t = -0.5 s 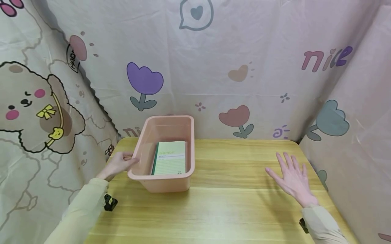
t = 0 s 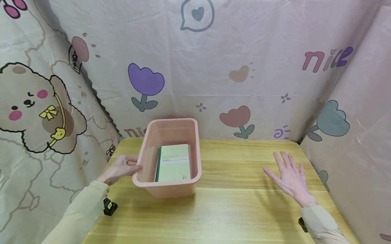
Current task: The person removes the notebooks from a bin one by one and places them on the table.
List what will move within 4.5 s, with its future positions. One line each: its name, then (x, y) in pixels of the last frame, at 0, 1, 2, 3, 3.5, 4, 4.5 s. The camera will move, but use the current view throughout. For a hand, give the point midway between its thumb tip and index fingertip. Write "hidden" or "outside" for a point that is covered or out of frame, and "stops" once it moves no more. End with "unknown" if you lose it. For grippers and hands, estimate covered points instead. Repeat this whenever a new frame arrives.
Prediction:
pink plastic bin: (169, 158) (181, 167) (184, 167) stops
green notebook: (173, 163) (173, 163) (173, 163) (173, 163) (173, 163) (173, 163) (184, 175)
left hand: (137, 167) (146, 177) (152, 167) stops
right hand: (268, 162) (253, 159) (213, 149) (174, 152) (171, 157) (173, 161) (173, 161)

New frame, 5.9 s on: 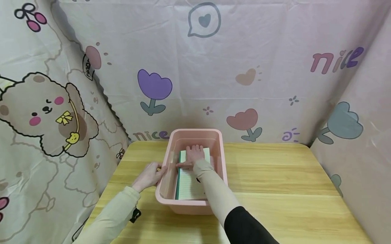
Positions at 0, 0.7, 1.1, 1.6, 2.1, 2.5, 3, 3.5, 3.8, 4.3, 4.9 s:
green notebook: (194, 176) (198, 170) (201, 160) (208, 137) (247, 137) (259, 151) (258, 165) (256, 168) (255, 172) stops
right hand: (178, 159) (181, 152) (182, 140) (189, 115) (227, 117) (240, 132) (241, 147) (239, 150) (238, 150) (232, 146) (222, 143)

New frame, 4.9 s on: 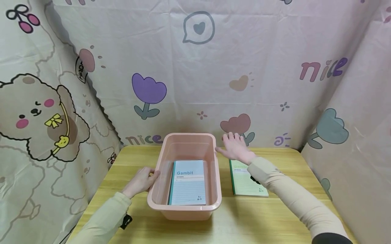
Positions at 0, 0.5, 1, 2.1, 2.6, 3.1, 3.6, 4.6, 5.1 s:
right hand: (216, 146) (196, 151) (179, 154) (171, 163) (172, 169) stops

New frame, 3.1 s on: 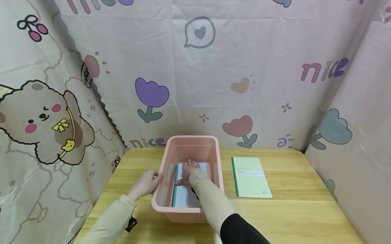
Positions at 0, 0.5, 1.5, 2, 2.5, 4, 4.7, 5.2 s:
blue notebook: (189, 186) (189, 186) (189, 185) (189, 185) (190, 184) (193, 177) (194, 159) (211, 146)
right hand: (176, 174) (176, 173) (176, 172) (177, 172) (177, 172) (173, 157) (174, 140) (186, 126)

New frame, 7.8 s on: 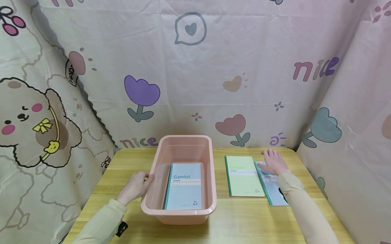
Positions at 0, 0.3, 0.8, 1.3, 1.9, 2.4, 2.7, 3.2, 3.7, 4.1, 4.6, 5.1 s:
right hand: (257, 160) (254, 159) (236, 156) (211, 155) (183, 158) (170, 158) (167, 158) (166, 159) (168, 165) (169, 169) (168, 173) (169, 175)

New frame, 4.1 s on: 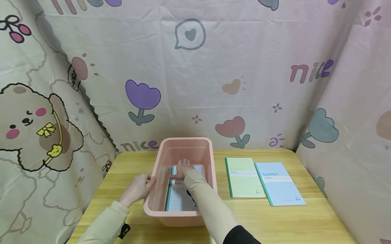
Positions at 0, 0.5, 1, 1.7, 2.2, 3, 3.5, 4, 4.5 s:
blue notebook: (183, 189) (183, 189) (183, 189) (183, 189) (183, 188) (183, 186) (185, 181) (187, 172) (189, 153)
right hand: (170, 171) (169, 175) (170, 177) (171, 177) (172, 176) (169, 172) (168, 166) (168, 155) (170, 134)

